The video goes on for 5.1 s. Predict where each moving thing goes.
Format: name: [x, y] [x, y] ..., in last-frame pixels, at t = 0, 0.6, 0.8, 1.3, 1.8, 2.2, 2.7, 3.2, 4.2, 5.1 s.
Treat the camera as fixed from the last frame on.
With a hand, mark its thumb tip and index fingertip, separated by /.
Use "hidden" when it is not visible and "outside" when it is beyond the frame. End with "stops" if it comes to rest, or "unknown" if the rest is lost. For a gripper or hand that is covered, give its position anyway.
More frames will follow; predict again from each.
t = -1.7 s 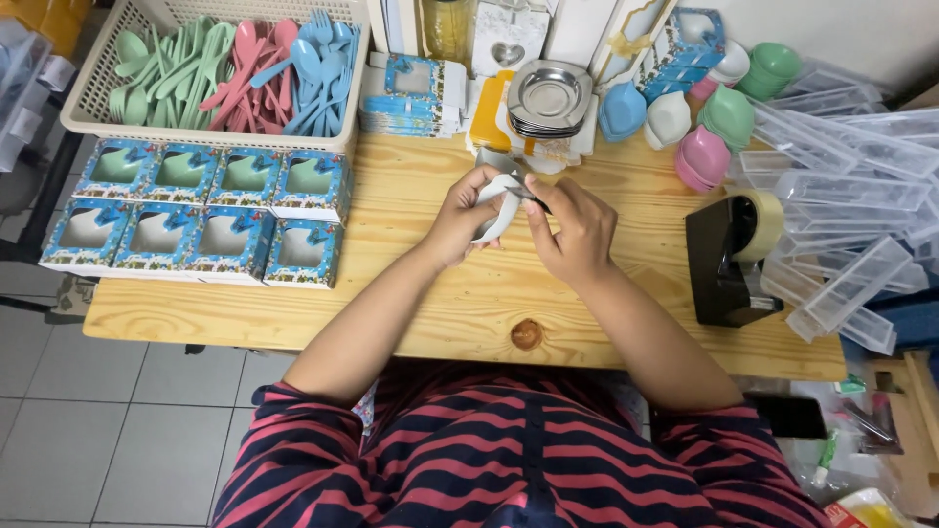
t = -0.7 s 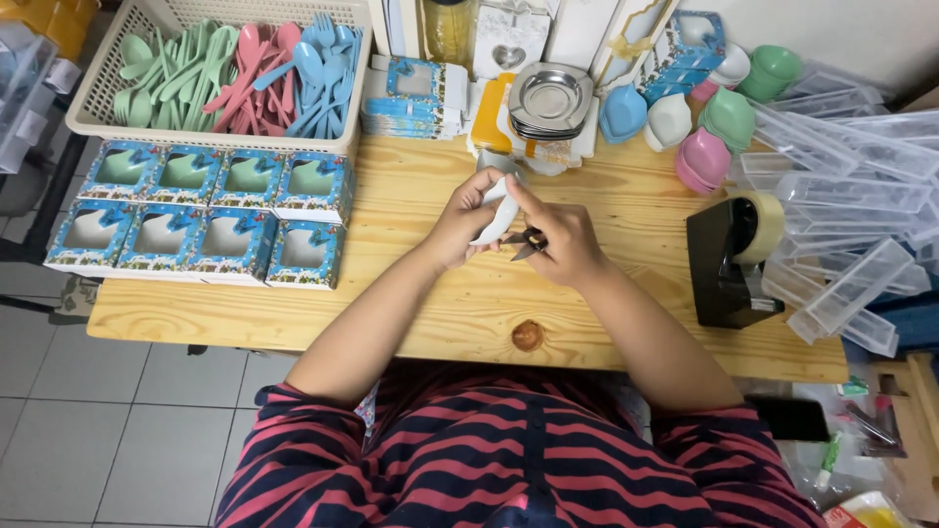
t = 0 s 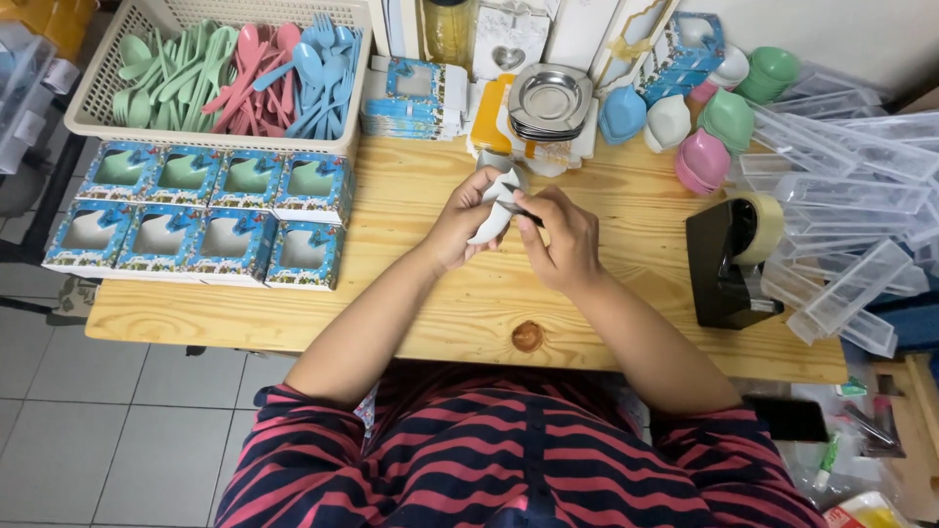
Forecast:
black thread snips: [521, 211] [515, 204] [515, 207] [516, 204] [516, 198] [513, 214] [530, 251] [516, 289] [510, 209] [506, 271]
right hand: [528, 219]/[517, 195] [530, 213]/[516, 194] [529, 215]/[516, 199] [532, 211]/[518, 195] [532, 215]/[518, 194] [526, 227]/[511, 207] [516, 235]/[516, 192] [496, 289]/[487, 260] [522, 226]/[511, 205] [480, 263]/[495, 259]

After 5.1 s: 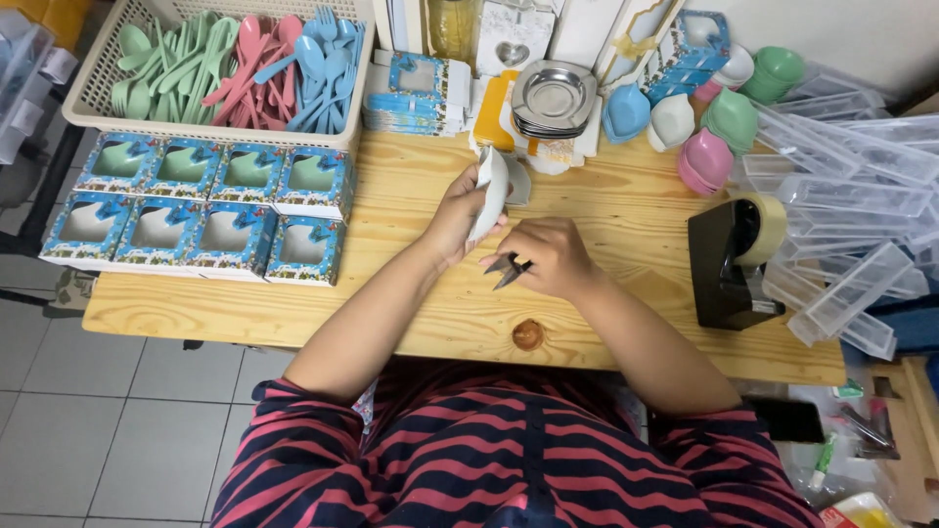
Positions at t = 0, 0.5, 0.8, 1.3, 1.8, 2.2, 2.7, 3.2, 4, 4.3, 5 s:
white leaf-shaped dish: [491, 194] [495, 192] [496, 198] [497, 203] [504, 208] [507, 216] [502, 212] [504, 221] [503, 219] [507, 226] [505, 229]
black thread snips: [509, 268] [498, 218] [508, 210] [512, 197] [516, 202] [564, 183] [536, 248] [542, 206] [552, 187] [563, 205] [534, 191]
left hand: [495, 188]/[502, 180] [497, 193]/[494, 186] [503, 191]/[499, 185] [504, 197]/[502, 189] [513, 198]/[509, 188] [519, 200]/[514, 194] [516, 205]/[513, 193] [518, 204]/[513, 196] [520, 206]/[514, 199] [525, 213]/[520, 206] [526, 213]/[521, 206]
right hand: [483, 260]/[498, 257] [513, 224]/[496, 196] [521, 220]/[506, 195] [529, 211]/[513, 185] [534, 213]/[516, 190] [554, 195]/[556, 154] [515, 237]/[500, 203] [542, 215]/[532, 187] [545, 195]/[544, 159] [528, 208]/[529, 188] [550, 204]/[526, 171]

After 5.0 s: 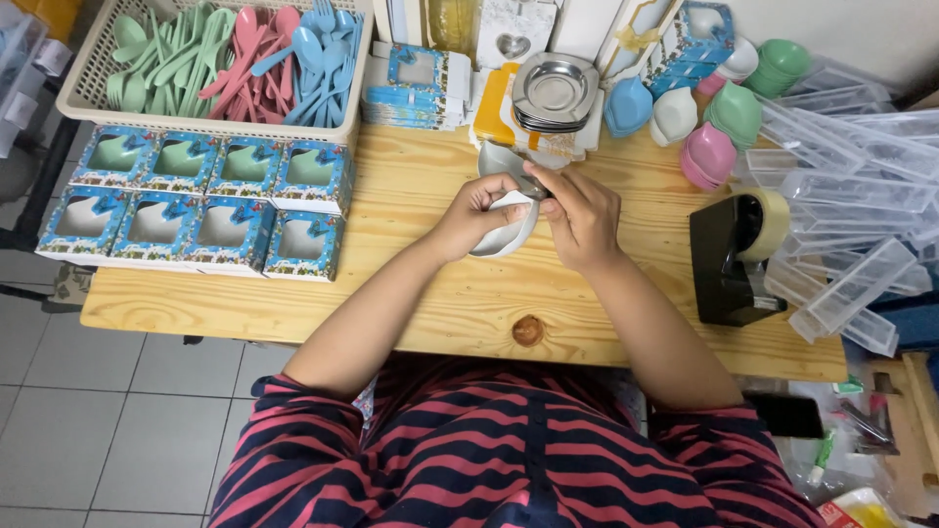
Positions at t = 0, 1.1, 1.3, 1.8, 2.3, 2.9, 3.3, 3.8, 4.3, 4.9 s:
white leaf-shaped dish: [505, 224] [511, 203] [503, 191] [486, 174] [496, 179] [498, 187] [501, 185] [504, 194] [509, 199] [501, 185]
black thread snips: [534, 186] [577, 191] [569, 197] [525, 199] [494, 216] [512, 197] [504, 216] [512, 210] [587, 148] [580, 186]
left hand: [526, 209]/[520, 202] [516, 186]/[512, 160] [507, 182]/[489, 145] [494, 169]/[483, 143] [499, 195]/[494, 155] [506, 202]/[504, 152] [502, 205]/[509, 151] [508, 207]/[516, 163] [522, 203]/[521, 171] [510, 178]/[497, 153]
right hand: [550, 199]/[526, 166] [543, 185]/[548, 184] [531, 195]/[542, 193] [527, 208]/[521, 175] [505, 227]/[491, 202] [525, 208]/[512, 180] [515, 223]/[499, 198] [530, 218]/[510, 193] [584, 155]/[593, 116] [586, 180]/[585, 180]

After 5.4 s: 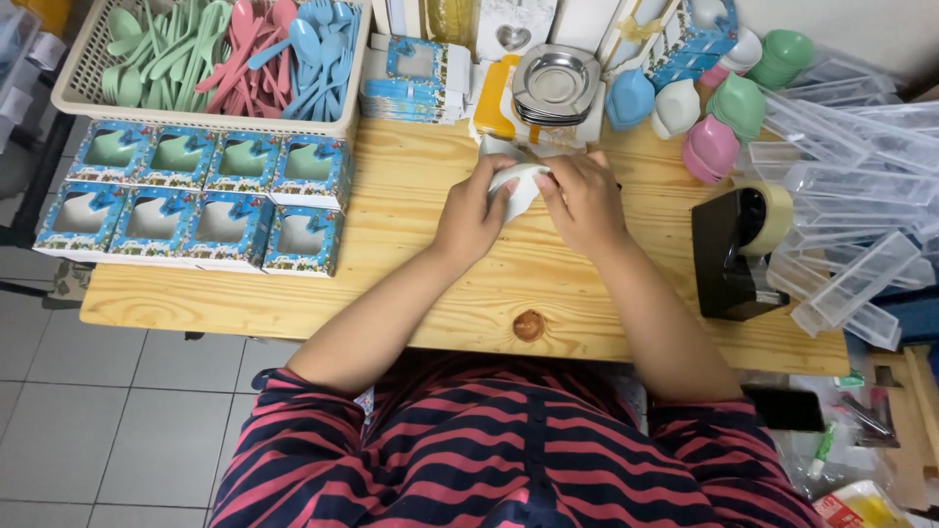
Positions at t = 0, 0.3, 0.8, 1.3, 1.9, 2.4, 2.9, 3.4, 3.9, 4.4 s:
white leaf-shaped dish: [518, 188] [509, 183] [492, 167] [566, 158] [529, 216] [544, 233] stops
blue printed window box: [417, 59] [417, 59] [417, 59] [417, 59] [417, 59] [420, 69] [419, 72] [502, 80] [553, 131] [533, 143]
left hand: [508, 185]/[511, 164] [487, 192]/[498, 165] [490, 168]/[476, 145] [509, 185]/[522, 161] [454, 164]/[453, 121] [410, 122]/[430, 74] [412, 129]/[430, 72] [483, 112]/[508, 88] [478, 132]/[480, 93] [490, 135]/[494, 124]
right hand: [539, 175]/[541, 172] [529, 179]/[537, 205] [515, 197]/[542, 204] [601, 164]/[594, 149] [555, 218]/[541, 200] [548, 215]/[561, 216] [554, 219]/[563, 214] [585, 152]/[581, 136] [587, 143]/[590, 120] [569, 158]/[573, 137]

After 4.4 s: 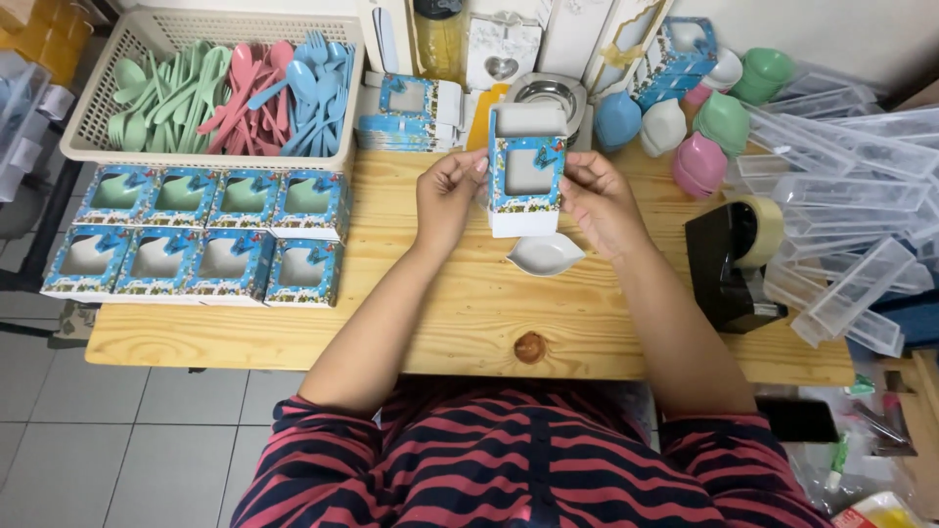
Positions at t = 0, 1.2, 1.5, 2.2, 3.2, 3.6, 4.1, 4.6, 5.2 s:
blue printed window box: [525, 170] [522, 183] [533, 185] [536, 195] [531, 216] [525, 212] [501, 217] [522, 194] [523, 194]
left hand: [483, 162]/[488, 152] [479, 159]/[479, 155] [507, 215]/[514, 147] [506, 210]/[508, 161] [512, 206]/[515, 167] [502, 190]/[506, 149] [504, 186]/[506, 177] [527, 228]/[525, 157] [527, 226]/[526, 157]
right hand: [562, 182]/[565, 161] [554, 186]/[533, 176] [559, 193]/[567, 169] [558, 214]/[576, 146] [573, 186]/[571, 178] [569, 187]/[566, 167] [534, 199]/[550, 204] [546, 190]/[553, 173] [563, 183]/[564, 168]

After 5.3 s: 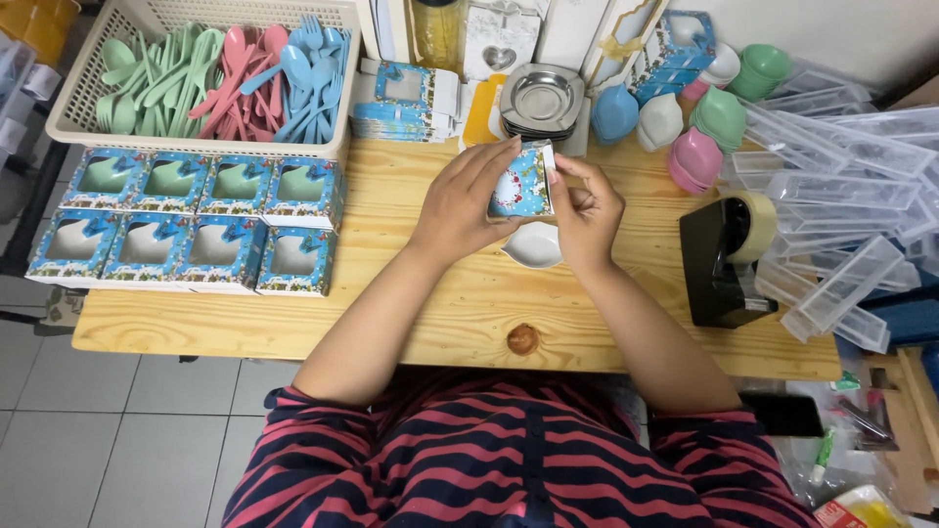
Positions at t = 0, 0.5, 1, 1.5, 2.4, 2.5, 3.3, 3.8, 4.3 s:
white leaf-shaped dish: [534, 245] [534, 245] [534, 245] [534, 245] [536, 244] [539, 241] [576, 158] [553, 173] [539, 167]
blue printed window box: [519, 182] [518, 181] [522, 187] [540, 145] [458, 123] [459, 123] [522, 185] [540, 191] [535, 176]
left hand: [523, 216]/[523, 147] [524, 213]/[520, 146] [524, 216]/[523, 152] [502, 170]/[504, 133] [426, 131]/[429, 113] [424, 130]/[428, 112] [509, 181]/[520, 151] [524, 190]/[537, 160] [508, 178]/[509, 147]
right hand: [556, 174]/[559, 160] [557, 179]/[555, 146] [535, 200]/[553, 150] [546, 187]/[580, 140] [544, 234]/[541, 216] [542, 224]/[536, 214] [620, 141]/[623, 138] [585, 157]/[575, 148] [506, 221]/[567, 141]

